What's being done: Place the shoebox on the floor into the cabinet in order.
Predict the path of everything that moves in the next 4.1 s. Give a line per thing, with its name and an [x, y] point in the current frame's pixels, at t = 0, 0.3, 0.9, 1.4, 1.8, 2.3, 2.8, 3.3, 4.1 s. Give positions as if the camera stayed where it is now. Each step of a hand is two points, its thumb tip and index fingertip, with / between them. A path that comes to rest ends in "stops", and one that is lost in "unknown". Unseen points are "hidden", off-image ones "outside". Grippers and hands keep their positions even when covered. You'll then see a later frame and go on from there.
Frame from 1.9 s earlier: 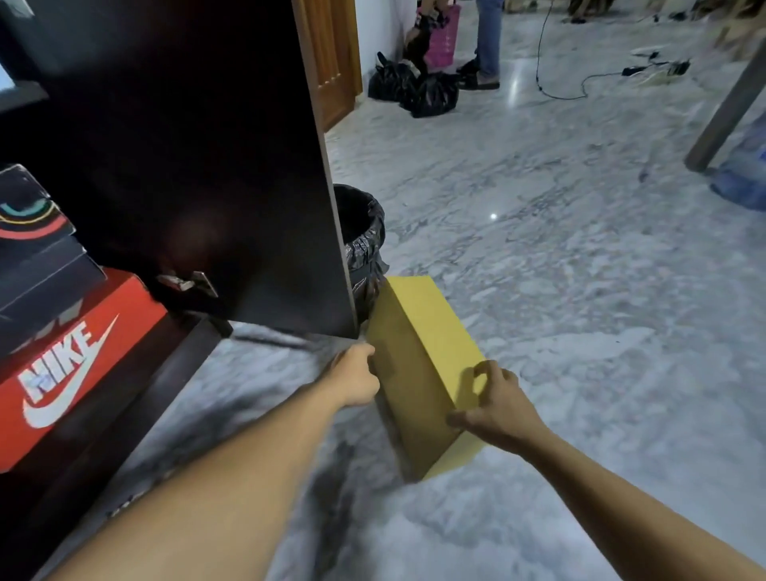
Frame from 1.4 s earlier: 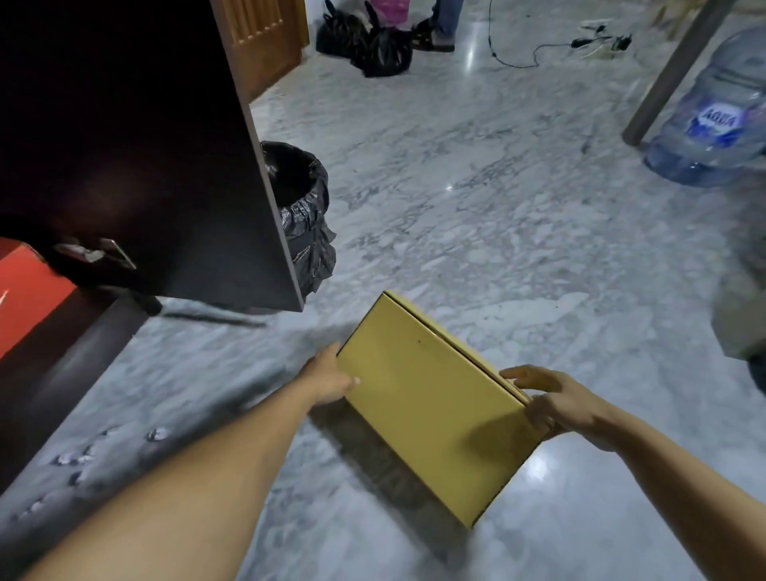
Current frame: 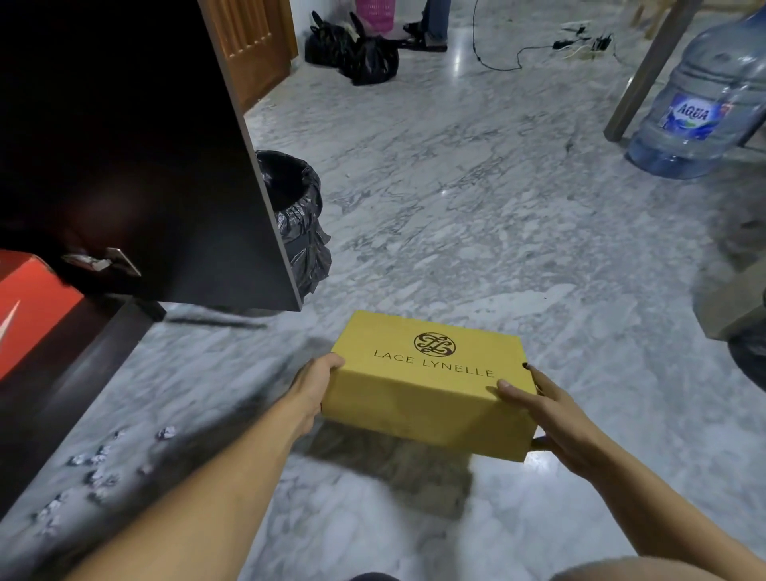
yellow shoebox: [429, 383] [426, 326] hidden hidden hidden hidden hidden hidden hidden
left hand: [342, 361]/[349, 368] [342, 338]/[329, 310] unknown
right hand: [498, 385]/[501, 368] [504, 362]/[524, 294] [224, 56]/outside unknown

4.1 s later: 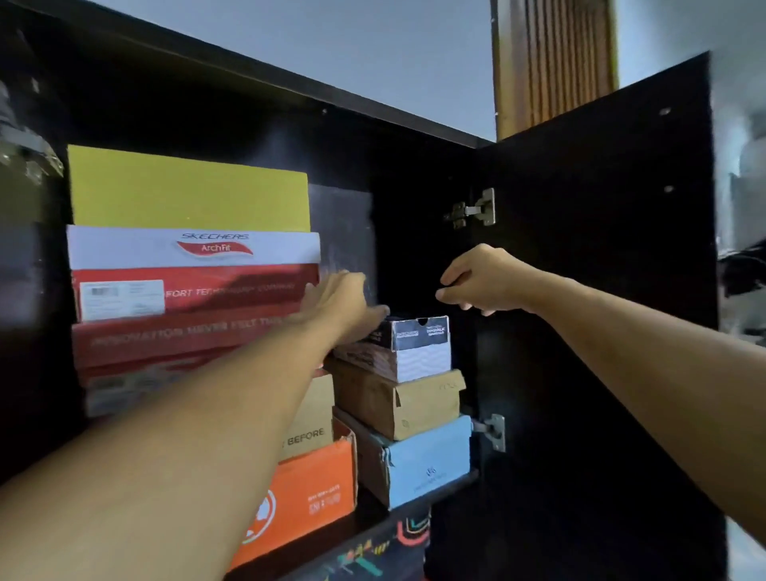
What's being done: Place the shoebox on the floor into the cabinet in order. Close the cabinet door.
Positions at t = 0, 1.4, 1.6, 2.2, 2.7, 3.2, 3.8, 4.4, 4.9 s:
dark wooden right-hinged cabinet door: [604, 371] [604, 371] [604, 371] [604, 371] [604, 371] [604, 371] [590, 516] [466, 505] [428, 495]
left hand: [386, 307]/[365, 293] outside outside outside outside outside outside/[603, 536] [431, 552]/[413, 525] [374, 561]/[366, 494]
right hand: [438, 293]/[449, 294] outside outside outside outside [702, 524]/[704, 514] [641, 473]/[638, 488] [422, 449]/[448, 368] [382, 428]/[402, 356]

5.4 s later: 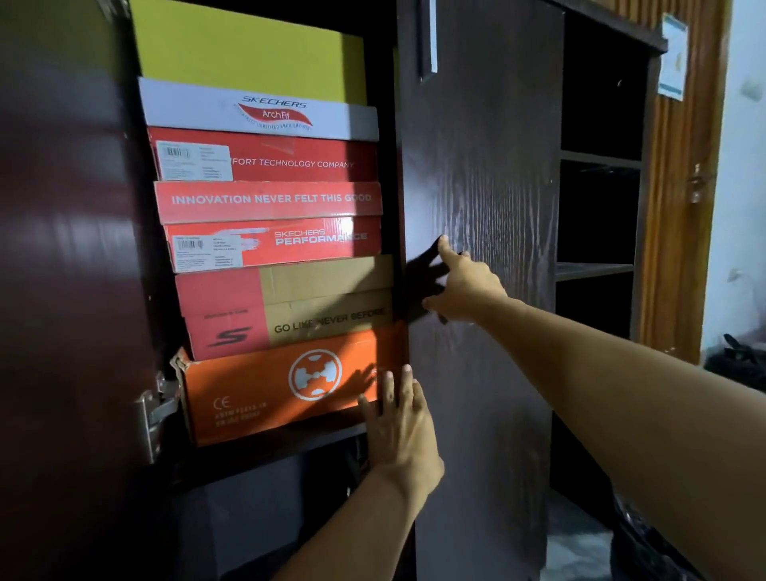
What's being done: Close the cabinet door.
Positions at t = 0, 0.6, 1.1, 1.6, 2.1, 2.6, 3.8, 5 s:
dark wooden right-hinged cabinet door: [481, 317] [503, 420] stops
dark wooden left-hinged cabinet door: [72, 300] [72, 300] [72, 300] [199, 222] [310, 259] [312, 385] [305, 378] [298, 388]
left hand: [431, 440]/[410, 368] [487, 446]/[438, 399] unknown
right hand: [431, 303]/[442, 234] [387, 240]/[401, 202] unknown

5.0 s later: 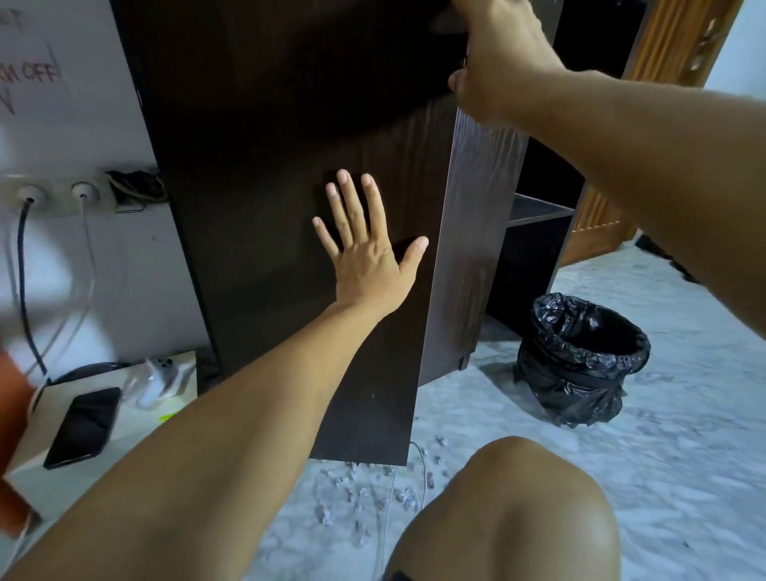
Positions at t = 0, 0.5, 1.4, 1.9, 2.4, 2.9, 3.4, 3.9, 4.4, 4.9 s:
dark wooden left-hinged cabinet door: [293, 204] [296, 199] [300, 197] [301, 200] [301, 194] [296, 183] [274, 172] [262, 195] [386, 330] [386, 330]
left hand: [420, 234]/[362, 179] [419, 232]/[361, 179] [415, 241]/[363, 183] [413, 243]/[364, 185] [412, 249]/[365, 188] [421, 248]/[362, 183] [375, 270]/[350, 193] [352, 275]/[347, 204] [428, 316]/[421, 294] [532, 344]/[525, 337]
right hand: [469, 68]/[457, 1] [470, 83]/[448, 26] [465, 99]/[444, 25] [468, 95]/outside [464, 91]/outside [456, 88]/outside [408, 156]/[405, 64] [387, 190]/[387, 109] [473, 293]/[478, 254] [591, 356]/[599, 338]

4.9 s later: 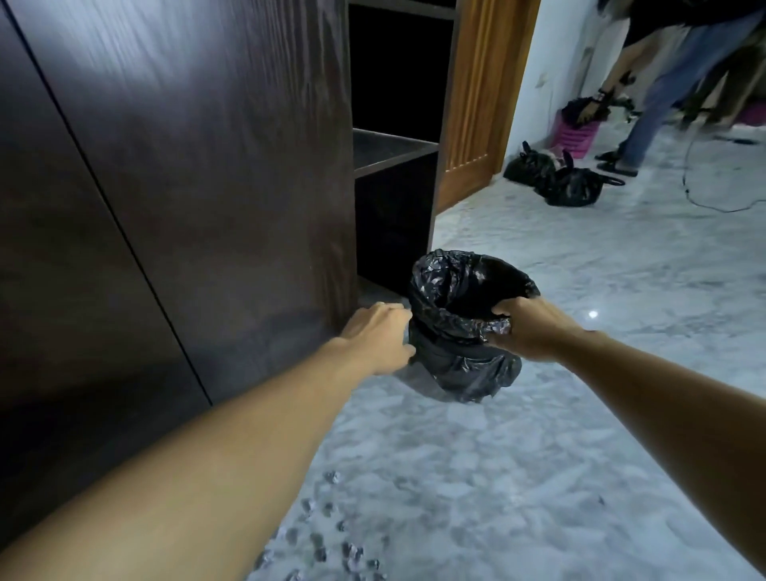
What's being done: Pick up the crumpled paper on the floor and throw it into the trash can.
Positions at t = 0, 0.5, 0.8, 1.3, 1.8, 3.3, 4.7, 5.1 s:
trash can with black liner: [469, 326] [469, 326] [469, 326] [466, 374] [464, 398] stops
handful of crumpled paper bits: hidden hidden hidden hidden hidden [341, 558] [341, 558] [351, 572]
left hand: [412, 344]/[402, 335] [426, 329]/[447, 304] [426, 325]/[447, 316] [410, 387]/[432, 366] [395, 452]/[413, 386] outside/[253, 539] outside outside
right hand: [486, 338]/[491, 309] [489, 341]/[483, 311] [497, 336]/[485, 321] [491, 392]/[479, 375] [473, 437]/[469, 411] outside/[344, 538] outside/[354, 528] outside/[353, 540]

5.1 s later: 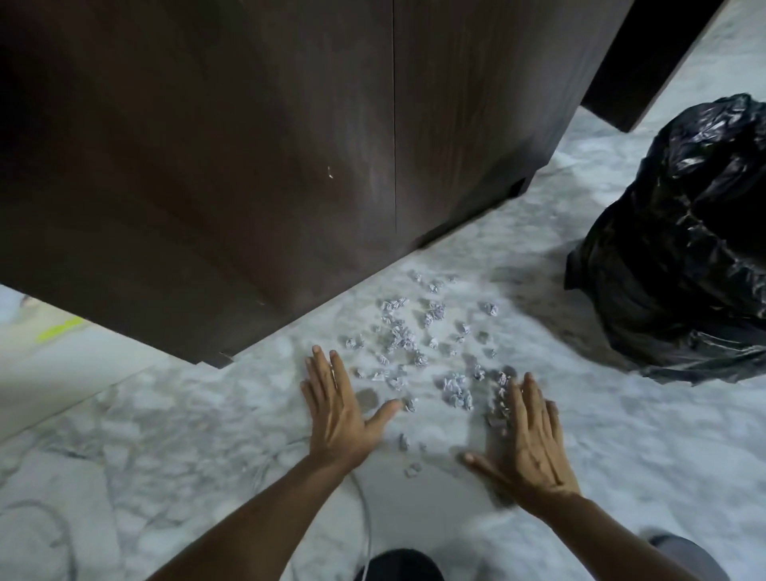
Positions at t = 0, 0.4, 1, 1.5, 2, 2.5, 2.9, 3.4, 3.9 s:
handful of crumpled paper bits: [476, 392] [456, 395] [468, 388] [558, 235] [739, 164] [735, 223] [729, 245] [668, 280] hidden
small handful of crumpled paper bits: [383, 379] [392, 390] [410, 393] [437, 242] [652, 118] [675, 194] [630, 237] hidden hidden
left hand: [403, 400]/[335, 354] [432, 399]/[398, 341] [423, 369]/[407, 384] [469, 232]/[428, 254] outside/[741, 118] outside/[752, 209] outside/[706, 245] [700, 258]/[669, 235] [483, 253]/[482, 201]
right hand: [458, 452]/[514, 373] [435, 397]/[451, 352] [453, 374]/[467, 374] [553, 224]/[571, 220] outside outside outside [751, 318]/[762, 312] [618, 266]/[598, 199]

